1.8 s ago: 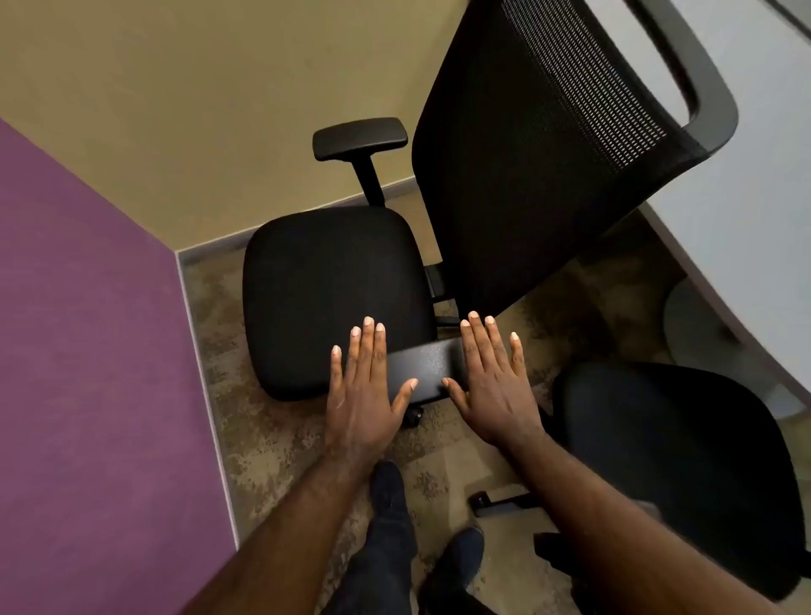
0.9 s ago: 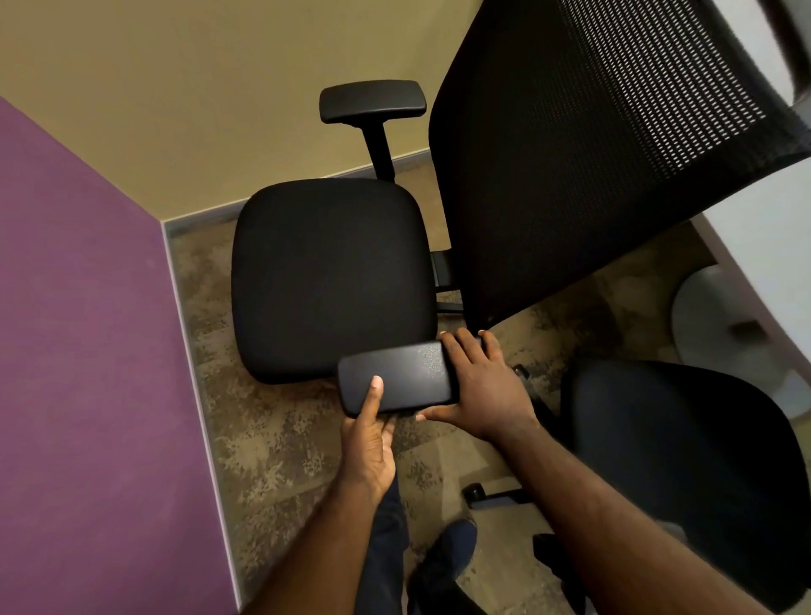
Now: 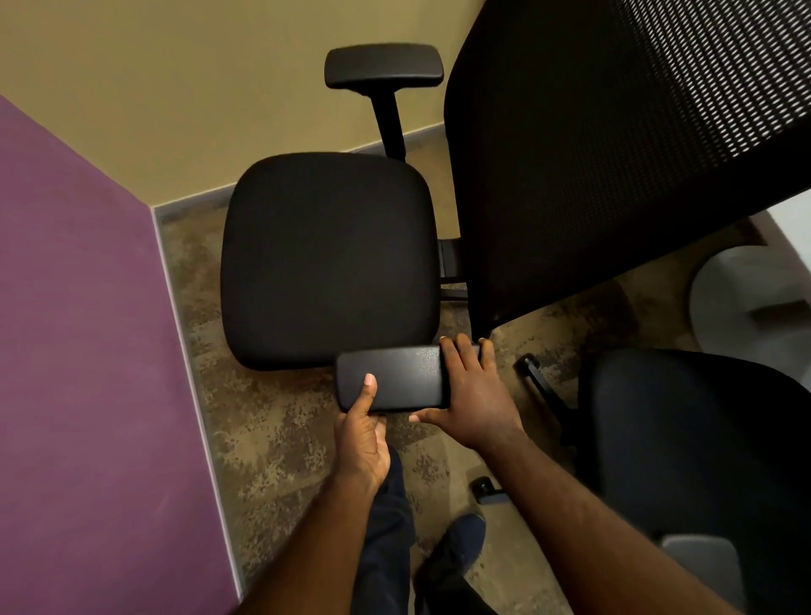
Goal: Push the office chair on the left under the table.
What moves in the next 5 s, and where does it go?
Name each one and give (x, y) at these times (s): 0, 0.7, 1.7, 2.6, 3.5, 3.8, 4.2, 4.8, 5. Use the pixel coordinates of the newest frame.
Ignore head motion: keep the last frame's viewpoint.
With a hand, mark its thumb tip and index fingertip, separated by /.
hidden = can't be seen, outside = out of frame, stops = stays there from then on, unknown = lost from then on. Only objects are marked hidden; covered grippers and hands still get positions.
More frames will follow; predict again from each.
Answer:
black mesh-back office chair: (446, 228) (448, 236) (447, 234) (469, 219) (469, 219) (469, 219) (505, 154) (476, 222) (456, 234)
left hand: (376, 379)/(371, 371) (375, 384)/(373, 377) (367, 385)/(365, 378) (352, 381)/(301, 376) outside outside outside outside outside
right hand: (411, 414)/(448, 335) (410, 411)/(451, 336) (411, 413)/(446, 339) (409, 394)/(445, 323) unknown

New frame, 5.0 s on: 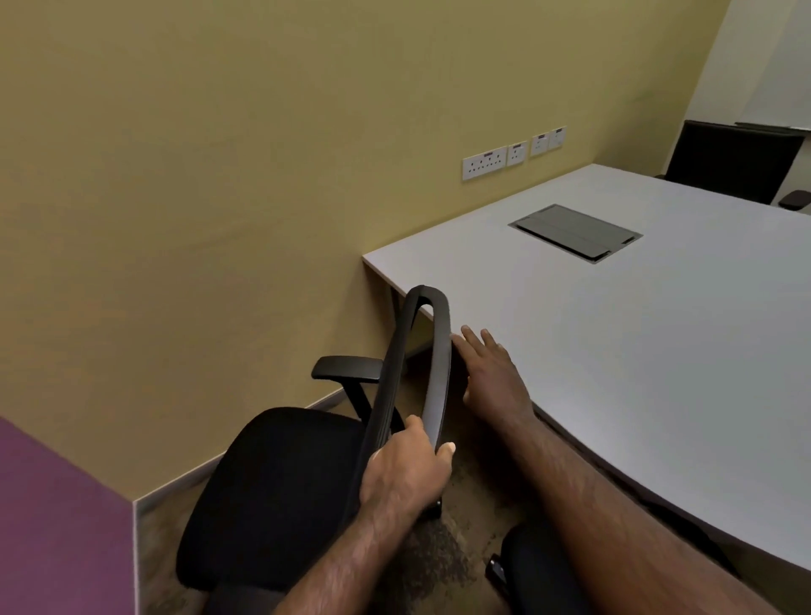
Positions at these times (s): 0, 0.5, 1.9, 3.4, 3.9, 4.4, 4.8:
black mesh-back office chair: (355, 463) (340, 479) (363, 445) (390, 364) (395, 343) (396, 325) (396, 320)
left hand: (451, 436)/(418, 421) (391, 511)/(376, 502) (260, 447)/(266, 438) (306, 300)/(319, 304) (324, 273)/(336, 275) (333, 252)/(343, 254) (338, 248)/(343, 247)
right hand: (474, 381)/(455, 328) (433, 398)/(415, 378) (402, 428)/(409, 425) (399, 345)/(403, 345) (392, 312)/(397, 314) (382, 291)/(387, 290) (389, 284)/(395, 285)

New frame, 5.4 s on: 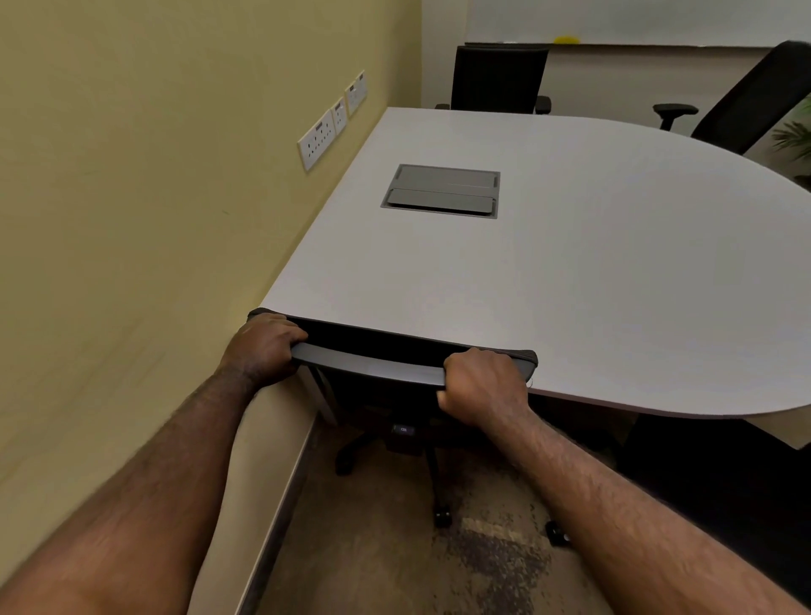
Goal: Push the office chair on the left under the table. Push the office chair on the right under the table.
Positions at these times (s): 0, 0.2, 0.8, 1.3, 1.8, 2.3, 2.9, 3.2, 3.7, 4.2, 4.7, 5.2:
black mesh-back office chair: (393, 399) (393, 398) (388, 403) (424, 406) stops
black mesh-back office chair: (722, 488) (722, 488) (722, 488) (722, 488) (722, 488) (722, 488) outside outside outside outside outside outside
left hand: (281, 366)/(289, 360) (279, 364)/(291, 358) (335, 389)/(318, 354) (486, 423)/(457, 346) (796, 555)/(739, 440) outside outside outside outside outside outside outside
right hand: (446, 388)/(456, 385) (447, 387)/(455, 385) (450, 402)/(464, 361) (569, 447)/(610, 382) outside outside outside outside outside outside outside outside

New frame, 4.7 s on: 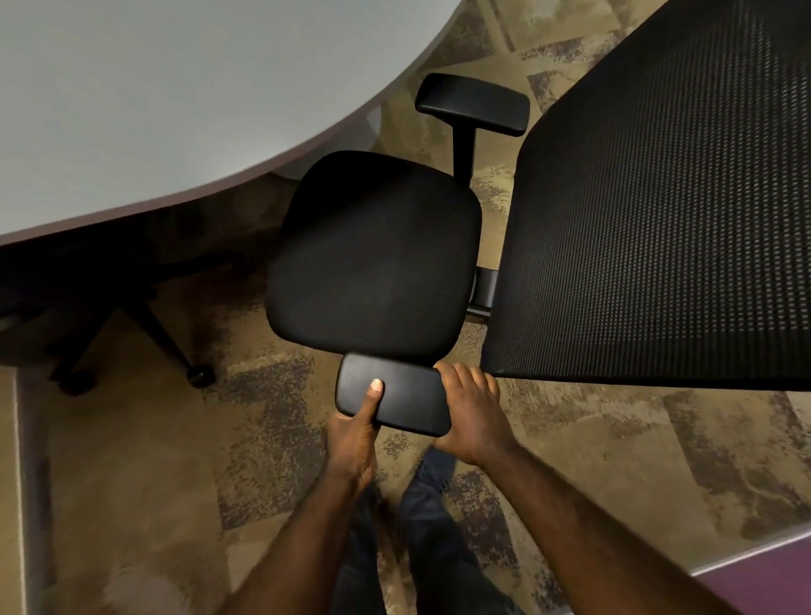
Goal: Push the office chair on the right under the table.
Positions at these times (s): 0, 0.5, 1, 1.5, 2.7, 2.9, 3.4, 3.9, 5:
black mesh-back office chair: (497, 260) (496, 265) (495, 269) (493, 265) (516, 273) (516, 273) (516, 273) (516, 273) (525, 234)
left hand: (379, 385)/(373, 381) (380, 384)/(377, 384) (381, 384)/(377, 383) (381, 389)/(376, 385) (454, 415)/(409, 266) (546, 446)/(491, 265) outside outside outside
right hand: (426, 436)/(436, 360) (423, 433)/(434, 363) (420, 435)/(432, 365) (413, 433)/(430, 356) (484, 426)/(613, 307) (612, 449)/(790, 327) outside outside outside

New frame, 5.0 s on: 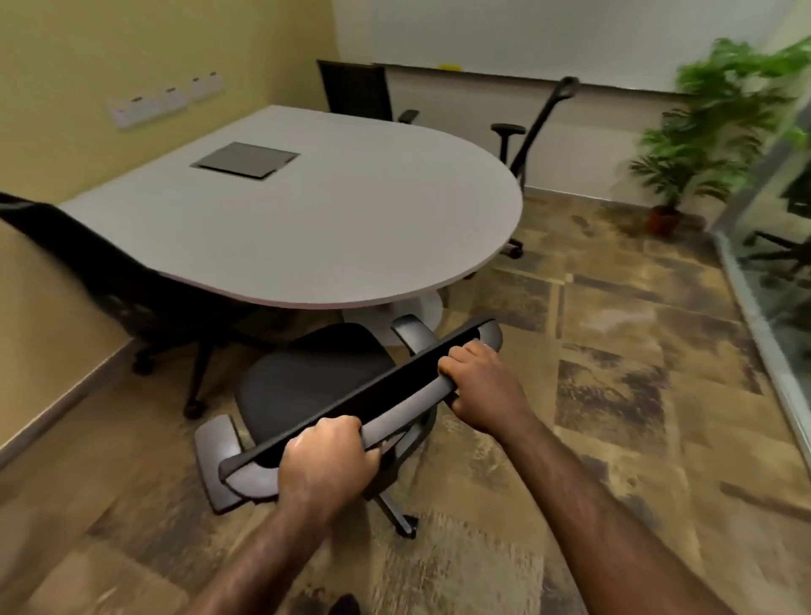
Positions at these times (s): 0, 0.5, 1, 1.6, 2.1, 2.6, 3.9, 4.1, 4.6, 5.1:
black mesh-back office chair: (361, 412) (345, 412) (342, 384) (333, 354) (330, 337) (324, 327) (320, 317) (323, 313) (307, 363) (307, 363)
left hand: (381, 442)/(357, 448) (327, 430)/(306, 431) (291, 363)/(277, 360) (271, 312)/(257, 309) (272, 290)/(259, 287) (264, 274)/(253, 272) (268, 265)/(248, 259) (282, 263)/(270, 247) (370, 248)/(368, 226) (507, 210)/(502, 180)
right hand: (455, 395)/(447, 380) (430, 392)/(430, 384) (388, 349)/(391, 341) (359, 309)/(362, 303) (352, 289)/(355, 282) (342, 276)/(344, 269) (337, 269)/(340, 259) (338, 270)/(343, 242) (415, 259)/(428, 221) (531, 228)/(559, 186)

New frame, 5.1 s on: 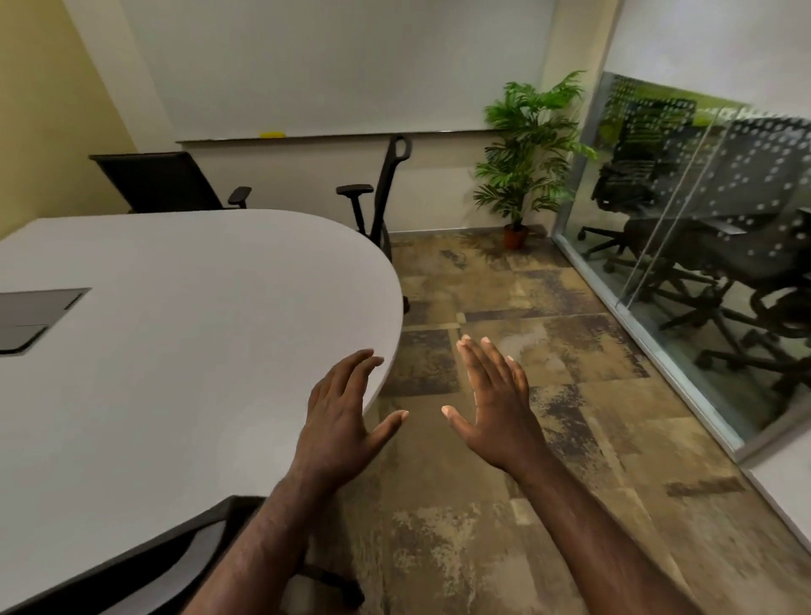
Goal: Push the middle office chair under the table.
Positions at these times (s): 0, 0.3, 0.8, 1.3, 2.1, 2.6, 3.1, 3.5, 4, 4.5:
left hand: (407, 411)/(382, 356) (463, 347)/(433, 297) (469, 262)/(445, 233) (478, 221)/(465, 205) (464, 167)/(452, 158) (440, 137)/(431, 129) (435, 117)/(426, 110) (422, 106)/(413, 99) (379, 106)/(367, 101) (359, 124)/(346, 122)
right hand: (444, 405)/(461, 339) (505, 357)/(532, 299) (518, 286)/(532, 246) (520, 232)/(529, 208) (494, 173)/(495, 156) (465, 151)/(465, 137) (450, 126)/(448, 115) (434, 116)/(431, 104) (386, 117)/(379, 109) (355, 130)/(344, 124)

